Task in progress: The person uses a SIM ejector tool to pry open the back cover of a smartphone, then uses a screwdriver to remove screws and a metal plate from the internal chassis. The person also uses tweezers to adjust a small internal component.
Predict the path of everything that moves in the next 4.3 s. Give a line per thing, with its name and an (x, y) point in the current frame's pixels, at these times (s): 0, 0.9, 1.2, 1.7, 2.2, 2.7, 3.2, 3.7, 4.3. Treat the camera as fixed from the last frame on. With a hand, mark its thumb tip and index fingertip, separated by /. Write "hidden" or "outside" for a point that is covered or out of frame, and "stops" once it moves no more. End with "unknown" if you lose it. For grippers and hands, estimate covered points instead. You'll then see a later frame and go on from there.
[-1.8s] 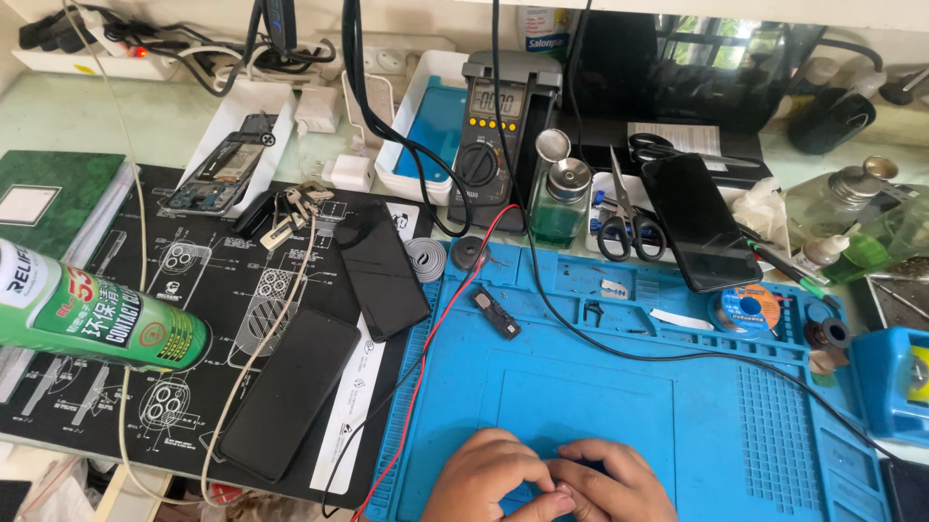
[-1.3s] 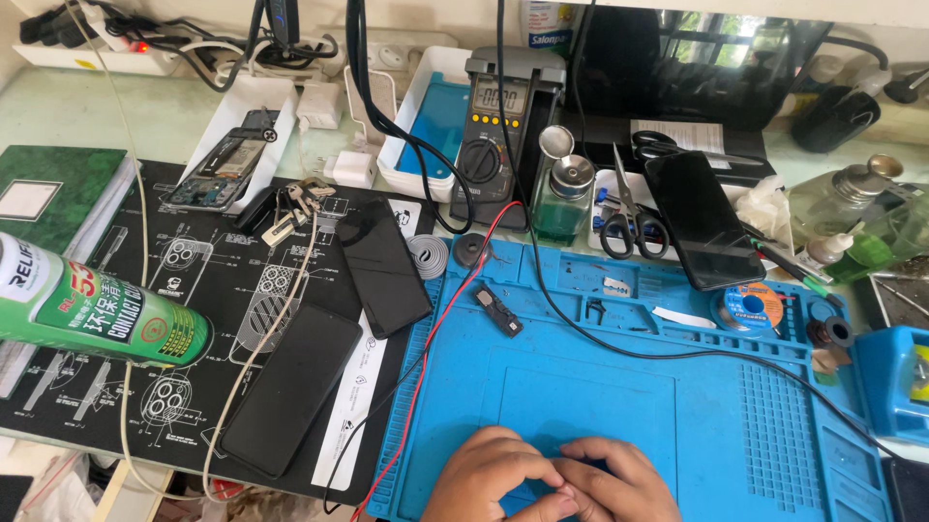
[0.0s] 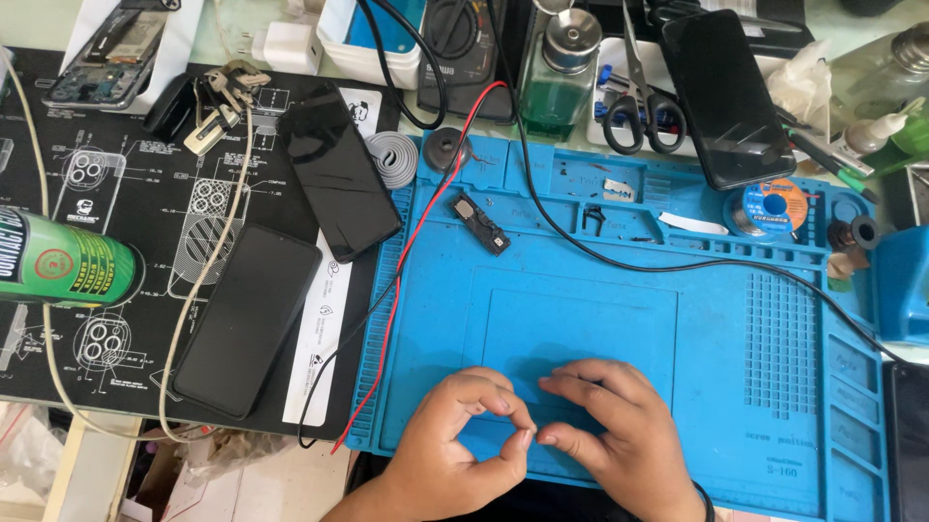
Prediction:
black smartphone: (726, 97) (726, 97) (726, 97) (726, 97) (778, 44) (708, 288) (651, 317) (671, 347) (514, 338)
left hand: (528, 442)/(503, 407) (519, 453)/(491, 415) (520, 483)/(495, 455) outside (529, 470)/(505, 452) (543, 486)/(517, 468) (563, 483)/(536, 463) (550, 485)/(515, 462) (603, 453)/(597, 379)
right hand: (537, 441)/(549, 385) (529, 451)/(544, 391) (538, 469)/(550, 415) (850, 173)/outside (864, 95)/outside outside/(835, 323) (753, 484)/outside outside/(741, 371) outside/(633, 377)

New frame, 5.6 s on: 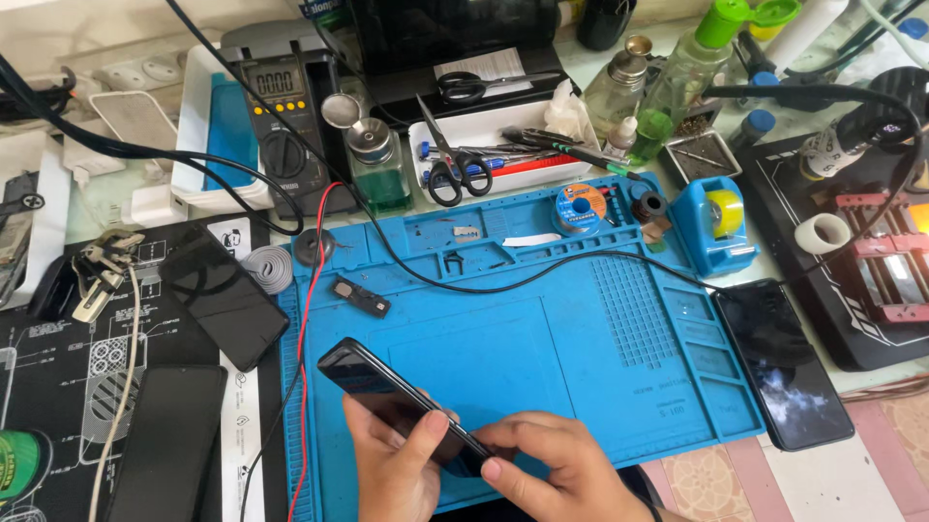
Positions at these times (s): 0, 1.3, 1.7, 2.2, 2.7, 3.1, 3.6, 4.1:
black smartphone: (404, 406) (396, 411) (391, 412) (393, 409) (397, 398) (406, 389) (419, 388) (427, 379)
metal SIM ejector pin: hidden hidden (451, 449) (466, 448) (502, 405) (529, 373) (560, 336) (560, 336)
left hand: (439, 417)/(390, 379) (419, 417)/(369, 372) (419, 416)/(373, 378) (423, 416)/(374, 360) (437, 406)/(374, 356) (439, 400)/(379, 352) (449, 394)/(384, 354) (451, 383)/(402, 341)
right hand: (492, 478)/(482, 446) outside (473, 446)/(464, 433) (486, 447)/(481, 436) (478, 440)/(478, 428) (556, 353)/(545, 340) (508, 431)/(494, 406) (525, 416)/(512, 389)

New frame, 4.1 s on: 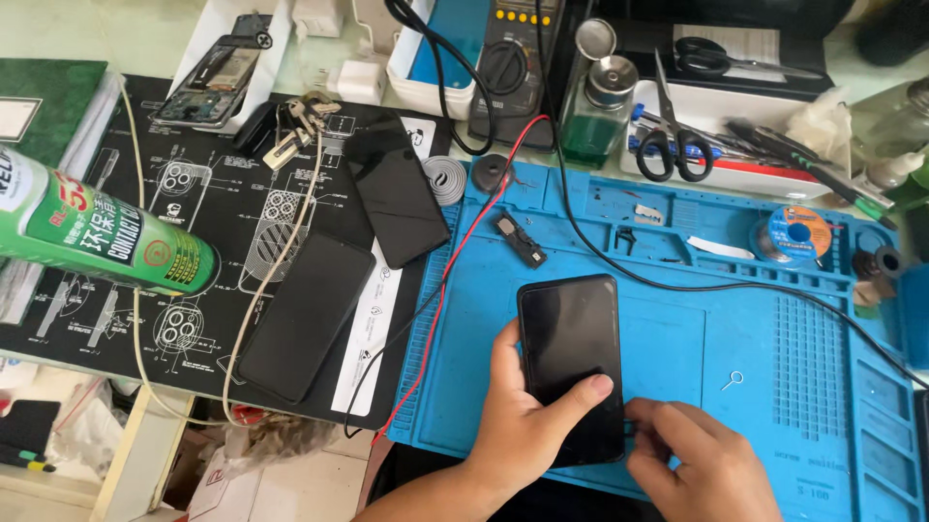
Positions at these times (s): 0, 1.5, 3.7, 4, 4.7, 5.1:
black smartphone: (572, 367) (538, 372) (550, 365) (551, 363) (564, 370) (559, 359)
small black SIM card tray: (630, 428) (764, 315) (772, 308) stops
left hand: (600, 383)/(548, 316) (565, 388)/(514, 319) (575, 377)/(526, 309) (575, 382)/(536, 308) (581, 397)/(556, 320) (583, 385)/(550, 309)
right hand: (638, 441)/(633, 408) (792, 312)/(818, 304) unknown

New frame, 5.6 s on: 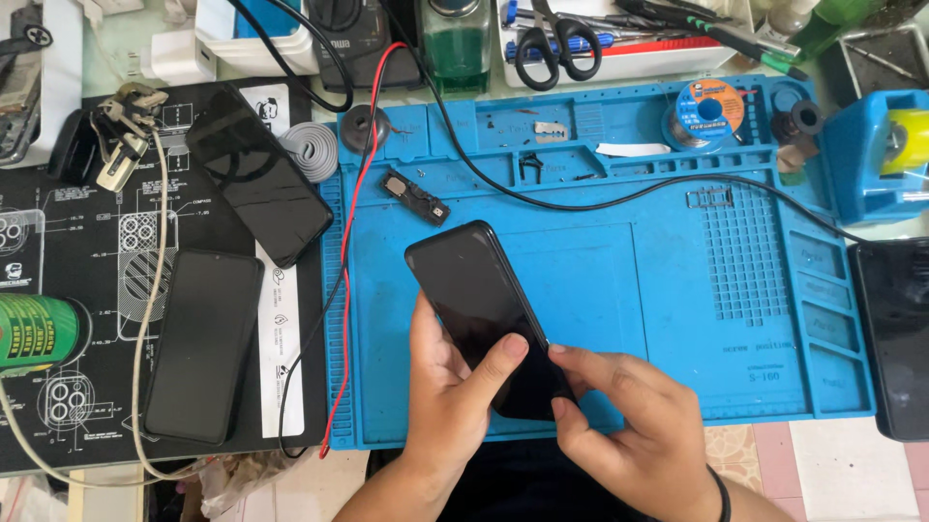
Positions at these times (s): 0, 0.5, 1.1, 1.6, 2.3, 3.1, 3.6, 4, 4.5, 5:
black smartphone: (488, 319) (487, 330) (490, 332) (505, 341) (566, 360) (599, 392) (604, 371) (531, 334) (535, 339) (553, 345)
left hand: (519, 341)/(466, 264) (519, 352)/(470, 272) (529, 358)/(476, 270) (550, 374)/(494, 267) (614, 443)/(552, 291) (573, 440)/(608, 313) (566, 403)/(600, 294) (560, 345)/(488, 263) (601, 374)/(472, 231) (586, 382)/(492, 236)
right hand: (562, 402)/(561, 347) (578, 414)/(561, 368) (580, 423)/(571, 387) (581, 417)/(572, 365) (633, 381)/(639, 316) (700, 447)/(656, 338) (706, 407)/(686, 348) (648, 416)/(657, 380) (618, 435)/(620, 394) (602, 420)/(610, 387)

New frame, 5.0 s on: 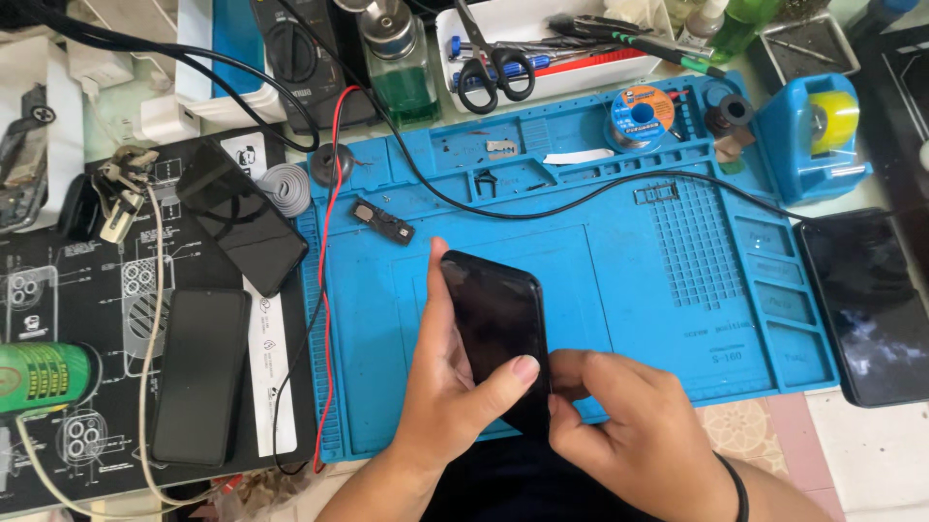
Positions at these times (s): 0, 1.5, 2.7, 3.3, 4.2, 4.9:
black smartphone: (498, 336) (533, 347) (545, 378) (543, 393) (518, 340) (513, 321)
left hand: (524, 366)/(436, 243) (550, 413)/(543, 248) (544, 430)/(584, 309) (536, 443)/(597, 328) (534, 405)/(529, 270) (525, 386)/(504, 248)
right hand: (552, 403)/(553, 371) (618, 396)/(607, 336) (619, 373)/(580, 341) (625, 394)/(588, 368) (601, 401)/(578, 302) (595, 346)/(601, 281)

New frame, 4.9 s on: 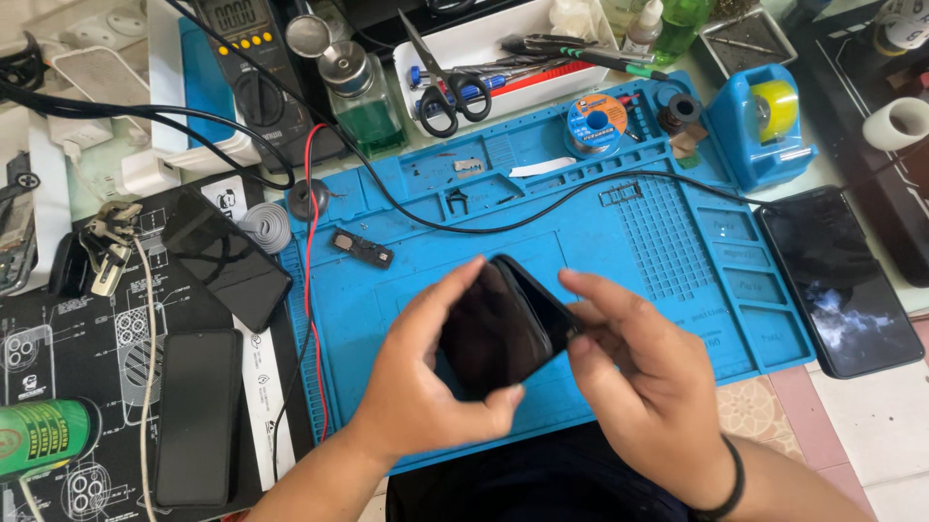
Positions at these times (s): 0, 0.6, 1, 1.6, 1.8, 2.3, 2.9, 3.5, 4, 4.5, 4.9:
black smartphone: (493, 331) (469, 320) (514, 310) (631, 290) (632, 282) (598, 295) (610, 291) (578, 327) (555, 352) stops
black phone back cover: (543, 309) (506, 293) (493, 302) (476, 314) (471, 317) (480, 317) (499, 328) (376, 304) (450, 269) (496, 200) (473, 171)
left hand: (511, 392)/(478, 262) (494, 300)/(438, 248) (460, 320)/(445, 279) (438, 332)/(413, 288) (434, 338)/(408, 291) (452, 359)/(409, 289) (464, 369)/(420, 294) (372, 353)/(309, 300) (453, 320)/(379, 290) (470, 349)/(435, 301) outside/(580, 479)
right hand: (575, 346)/(572, 283) (492, 374)/(509, 340) (560, 313)/(541, 308) (680, 286)/(665, 287) (675, 292)/(681, 284) (613, 339)/(622, 317) (606, 346)/(613, 312) (607, 373)/(602, 278) (576, 309)/(560, 289) (579, 172)/(574, 179) (549, 141)/(556, 127)

